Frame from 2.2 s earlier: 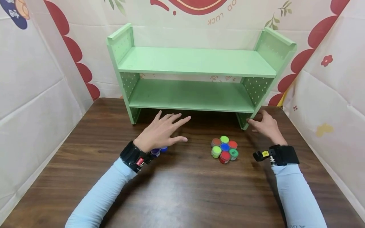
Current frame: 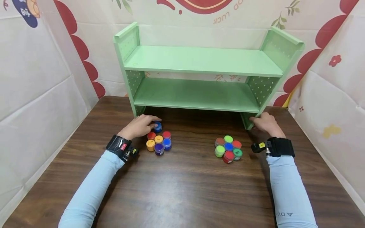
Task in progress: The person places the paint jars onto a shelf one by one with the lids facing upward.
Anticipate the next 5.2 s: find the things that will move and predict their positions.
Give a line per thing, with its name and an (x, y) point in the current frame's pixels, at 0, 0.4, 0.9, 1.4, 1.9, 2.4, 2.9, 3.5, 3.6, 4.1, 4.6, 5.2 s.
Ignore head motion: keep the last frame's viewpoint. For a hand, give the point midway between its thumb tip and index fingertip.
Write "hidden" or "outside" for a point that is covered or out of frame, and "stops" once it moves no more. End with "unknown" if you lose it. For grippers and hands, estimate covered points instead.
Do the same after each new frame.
light blue paint jar: (158, 127) (157, 127) (156, 126) (156, 125) (156, 117) (152, 94) (136, 58) stops
left hand: (165, 124) (165, 125) (165, 125) (163, 122) (164, 114) (160, 91) (145, 54) (146, 54) (147, 51) (148, 54) (147, 79) (159, 132)

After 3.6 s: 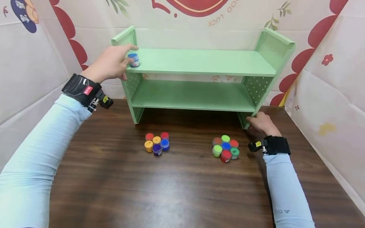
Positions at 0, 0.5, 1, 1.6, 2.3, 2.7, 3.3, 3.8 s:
coral red paint jar: (149, 137) (149, 137) (149, 137) (149, 137) (151, 137) (150, 132) (151, 131) (150, 129)
left hand: (143, 54) (144, 57) (144, 81) (157, 133) (157, 137) (155, 130) (158, 129) (157, 127)

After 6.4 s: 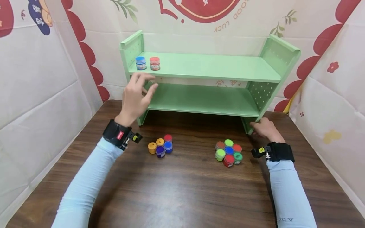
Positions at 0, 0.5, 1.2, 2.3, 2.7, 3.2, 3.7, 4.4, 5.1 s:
yellow-orange paint jar: (160, 142) (160, 142) (160, 142) (159, 135) (159, 134) (160, 132) (159, 132) (164, 125) (171, 84)
left hand: (161, 82) (166, 109) (166, 136) (166, 134) (167, 133) (166, 130) (166, 130) (170, 123) (178, 83)

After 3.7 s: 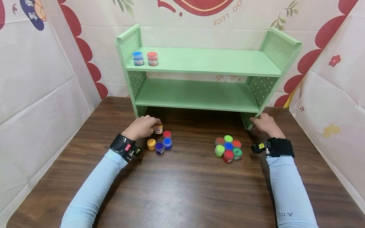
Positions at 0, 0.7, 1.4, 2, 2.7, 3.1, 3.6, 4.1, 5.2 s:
yellow-orange paint jar: (159, 129) (163, 121) (169, 80) (169, 60) stops
dark red paint jar: (167, 135) (167, 135) (167, 135) (167, 135) (167, 135) (167, 135) (167, 135) (167, 135) (160, 134)
left hand: (165, 126) (169, 119) (176, 78) (178, 59) (179, 58) (178, 57) (178, 95) (178, 123) (167, 129)

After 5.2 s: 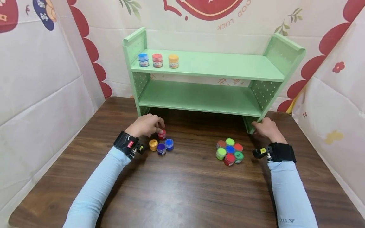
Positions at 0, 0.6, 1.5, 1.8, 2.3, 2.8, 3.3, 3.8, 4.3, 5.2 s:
dark red paint jar: (162, 134) (162, 132) (163, 130) (166, 124) (182, 89) (189, 64) stops
left hand: (169, 130) (170, 129) (170, 127) (173, 120) (189, 86) (199, 62) (197, 62) (202, 55) (195, 79) (184, 123)

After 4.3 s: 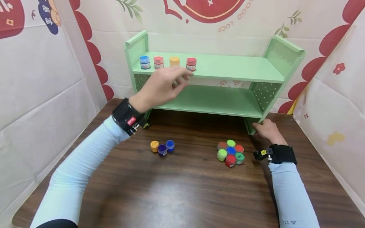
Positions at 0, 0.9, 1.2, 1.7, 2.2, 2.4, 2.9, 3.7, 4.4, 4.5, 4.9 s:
royal blue paint jar: (170, 146) (170, 146) (170, 146) (171, 144) (171, 142) (171, 141) (172, 140) (172, 137) (185, 115) (189, 107) (202, 73)
left hand: (196, 80) (185, 124) (180, 140) (179, 143) (180, 141) (179, 140) (180, 140) (179, 134) (193, 112) (197, 104) (212, 71)

